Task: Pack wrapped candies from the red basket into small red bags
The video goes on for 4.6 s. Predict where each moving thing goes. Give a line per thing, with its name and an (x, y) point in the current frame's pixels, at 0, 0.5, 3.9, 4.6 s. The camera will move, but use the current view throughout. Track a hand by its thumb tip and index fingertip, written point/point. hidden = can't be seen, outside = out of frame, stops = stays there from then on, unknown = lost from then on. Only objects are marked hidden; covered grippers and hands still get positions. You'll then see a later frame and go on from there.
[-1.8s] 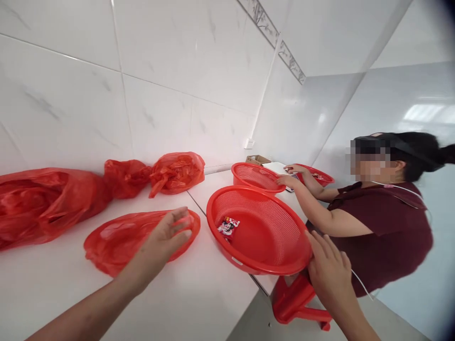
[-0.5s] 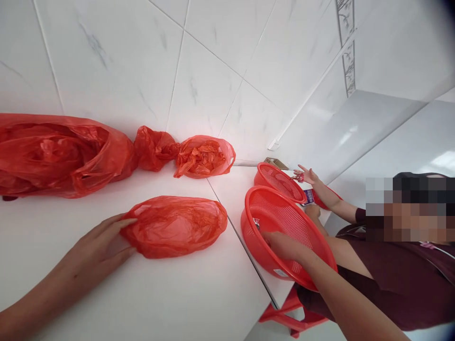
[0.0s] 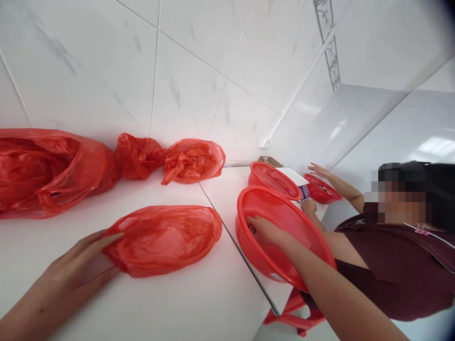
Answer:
small red plastic bag: (165, 241) (165, 241) (165, 241) (152, 247)
multicolored cartoon wrapped candy: hidden (261, 213) (165, 247) (167, 247)
left hand: (113, 263)/(119, 232) (111, 268)/(130, 241) (115, 266)/(125, 241) (103, 271)/(119, 262)

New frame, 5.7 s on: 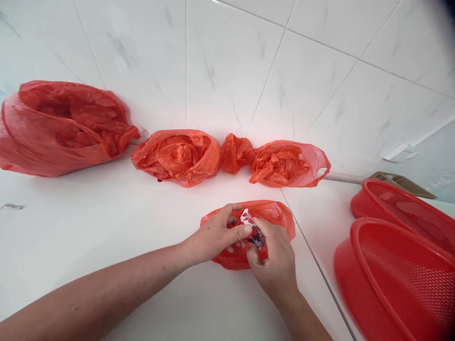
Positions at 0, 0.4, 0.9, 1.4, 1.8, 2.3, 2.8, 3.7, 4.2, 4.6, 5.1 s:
small red plastic bag: (249, 232) (249, 232) (249, 232) (249, 232) (249, 232) (249, 232) (249, 232) (250, 263) (262, 273) (262, 270) (254, 269)
red and white wrapped candy: hidden hidden hidden (241, 230) (240, 232) (237, 227) (241, 234) (269, 226) (254, 238) (249, 237) (264, 241)
multicolored cartoon wrapped candy: (252, 229) (238, 223) (249, 232) (261, 231) (265, 229) (257, 223) (258, 231) (261, 250) (266, 254) (270, 257) (274, 261)
left hand: (251, 229)/(247, 210) (234, 222)/(237, 212) (253, 237)/(253, 224) (237, 236)/(244, 216) (235, 244)/(240, 225) (228, 232)/(241, 214) (234, 234)/(243, 217) (221, 217)/(227, 205) (251, 248)/(255, 226) (247, 240)/(245, 239) (224, 229)/(236, 220)
right hand: (257, 244)/(253, 220) (258, 252)/(262, 260) (259, 236)/(254, 227) (267, 229)/(267, 237) (275, 226)/(272, 223) (263, 233)/(260, 226) (246, 244)/(240, 226) (274, 231)/(268, 215) (266, 228)/(252, 228) (253, 238)/(252, 235) (266, 241)/(268, 241)

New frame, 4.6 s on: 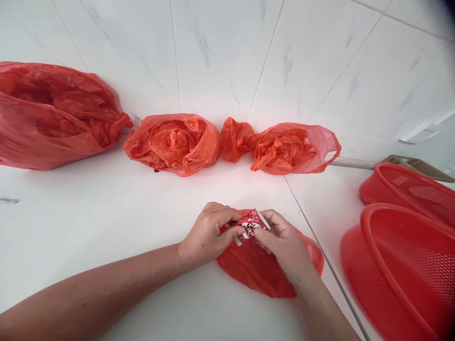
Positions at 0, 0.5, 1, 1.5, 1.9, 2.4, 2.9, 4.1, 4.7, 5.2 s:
small red plastic bag: (263, 260) (255, 258) (249, 251) (249, 248) (250, 244) (262, 248) (262, 248) (254, 232) (256, 237) (256, 237)
red and white wrapped candy: (250, 226) (265, 230) (237, 237) (237, 237) (237, 237) (237, 237) (235, 231) (234, 226) (239, 221) (241, 222)
multicolored cartoon wrapped candy: (271, 247) (276, 251) (262, 238) (267, 237) (267, 237) (267, 237) (267, 227) hidden (277, 227) (277, 227)
left hand: (246, 229)/(245, 228) (223, 218)/(235, 209) (222, 207)/(229, 212) (227, 201)/(224, 215) (227, 198)/(226, 213) (251, 230)/(265, 231) (225, 242)/(248, 222) (257, 291)/(246, 283) (236, 225)/(230, 226) (237, 224)/(242, 212)
right hand: (253, 228)/(252, 224) (267, 230)/(270, 230) (266, 228)/(260, 228) (277, 224)/(274, 231) (287, 219)/(281, 221) (278, 222)/(272, 227) (269, 238)/(262, 220) (253, 231)/(243, 219) (248, 233)/(242, 208) (245, 237)/(247, 209)

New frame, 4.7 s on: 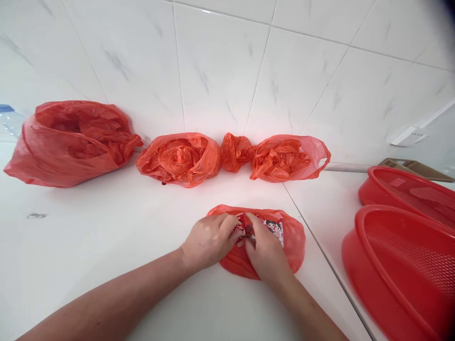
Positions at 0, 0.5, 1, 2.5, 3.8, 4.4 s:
red and white wrapped candy: (241, 227) (243, 228) (263, 229) (256, 232) (254, 230) (273, 238)
multicolored cartoon wrapped candy: (273, 231) (273, 231) hidden hidden (265, 215) (270, 222)
left hand: (238, 229)/(232, 231) (239, 229)/(243, 217) (256, 224)/(257, 203) (249, 224)/(249, 225) (242, 219)/(246, 211) (240, 218)/(240, 201)
right hand: (250, 238)/(243, 214) (247, 241)/(248, 215) (258, 228)/(255, 217) (255, 232)/(251, 229) (273, 224)/(266, 212) (287, 244)/(284, 225)

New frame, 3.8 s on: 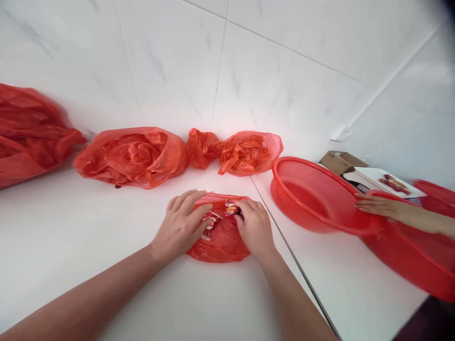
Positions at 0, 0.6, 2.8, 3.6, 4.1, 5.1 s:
small red plastic bag: (219, 230) (219, 230) (229, 233) (225, 228) (227, 225) (231, 213)
red and white wrapped candy: (209, 224) (224, 230) (224, 230) (212, 219) stops
multicolored cartoon wrapped candy: (233, 209) (234, 215) (240, 217) (234, 212) stops
red perforated plastic basket: (323, 196) (323, 196) (396, 278) (357, 243) stops
left hand: (207, 216)/(211, 208) (205, 215)/(206, 198) (208, 219)/(210, 195) (204, 229)/(210, 195) (191, 217)/(196, 190) (203, 217)/(212, 203)
right hand: (239, 216)/(232, 206) (246, 234)/(243, 216) (323, 248)/(311, 239) (234, 216)/(233, 205) (264, 213)/(273, 202) (272, 197)/(283, 193)

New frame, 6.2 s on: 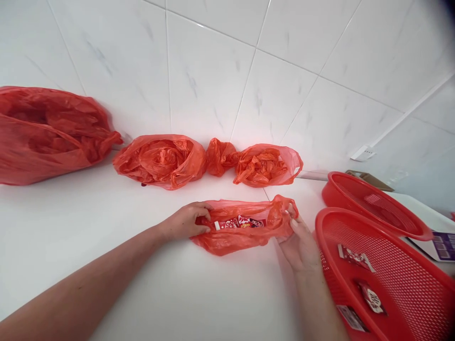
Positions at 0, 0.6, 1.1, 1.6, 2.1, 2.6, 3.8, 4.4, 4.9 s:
small red plastic bag: (242, 226) (238, 209) (237, 212) (247, 221) (250, 226) (236, 244) (225, 264) (228, 262) (233, 259)
left hand: (209, 230)/(210, 225) (201, 185)/(197, 178) (210, 215)/(204, 187) (221, 204)/(224, 204) (218, 197)/(221, 196) (214, 204)/(212, 195) (235, 230)/(233, 236) (237, 232)/(226, 232) (226, 236)/(234, 243)
right hand: (292, 218)/(288, 206) (288, 218)/(297, 197) (290, 214)/(290, 202) (296, 214)/(290, 218) (302, 217)/(295, 215) (315, 220)/(283, 230) (246, 226)/(240, 231) (239, 238)/(238, 225) (258, 225)/(250, 222)

